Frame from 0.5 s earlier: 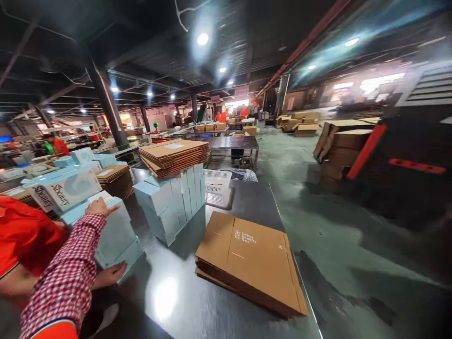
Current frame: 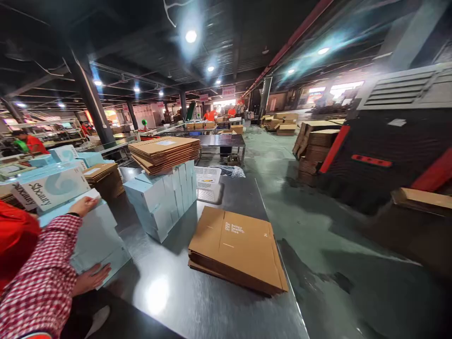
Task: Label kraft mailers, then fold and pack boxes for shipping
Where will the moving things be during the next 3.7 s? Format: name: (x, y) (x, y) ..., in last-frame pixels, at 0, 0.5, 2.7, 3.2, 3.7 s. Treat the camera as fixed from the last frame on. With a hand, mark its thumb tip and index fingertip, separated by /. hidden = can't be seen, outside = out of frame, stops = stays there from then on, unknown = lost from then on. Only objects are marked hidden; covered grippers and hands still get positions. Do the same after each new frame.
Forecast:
bunch of white shipping labels: hidden (239, 280) hidden (256, 218) (262, 217)
left hand: (100, 199)/(96, 202) (235, 303)/(236, 292) unknown

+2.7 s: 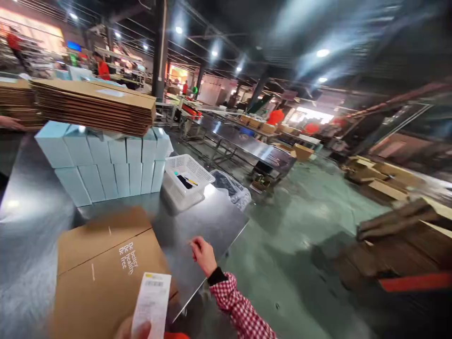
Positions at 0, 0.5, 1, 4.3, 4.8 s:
bunch of white shipping labels: hidden (144, 274) (139, 283) (126, 301) (128, 303)
right hand: (192, 243)/(191, 247) (184, 177)/(182, 178) (152, 270)/(152, 268) (149, 274)/(138, 297) (149, 281)/(142, 298)

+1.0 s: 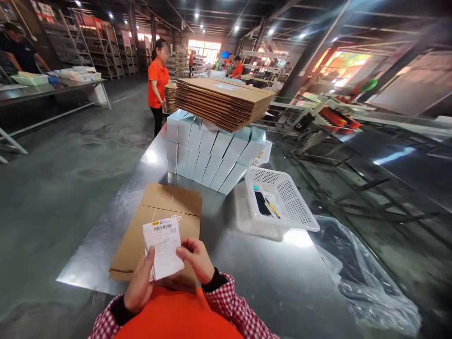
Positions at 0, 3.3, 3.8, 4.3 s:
bunch of white shipping labels: (164, 248) (151, 248) (152, 251) hidden
right hand: (175, 248)/(177, 248) (172, 248)/(158, 256) (169, 253)/(160, 260) unknown

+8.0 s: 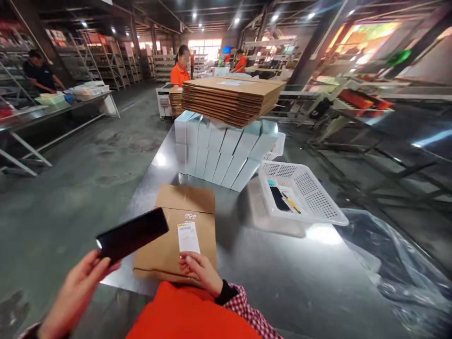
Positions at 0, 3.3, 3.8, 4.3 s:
right hand: (188, 255)/(181, 253) (194, 239)/(186, 237) (190, 235)/(188, 226) (189, 231)/(186, 225)

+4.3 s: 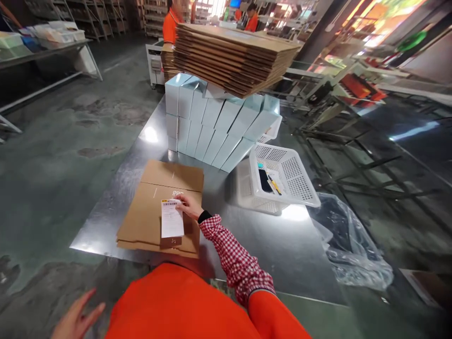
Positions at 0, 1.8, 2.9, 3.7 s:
bunch of white shipping labels: (172, 218) (169, 224) (187, 217) (186, 217)
right hand: (176, 208)/(174, 202) (221, 189)/(220, 191) (209, 204)/(204, 205) (207, 216)/(207, 216)

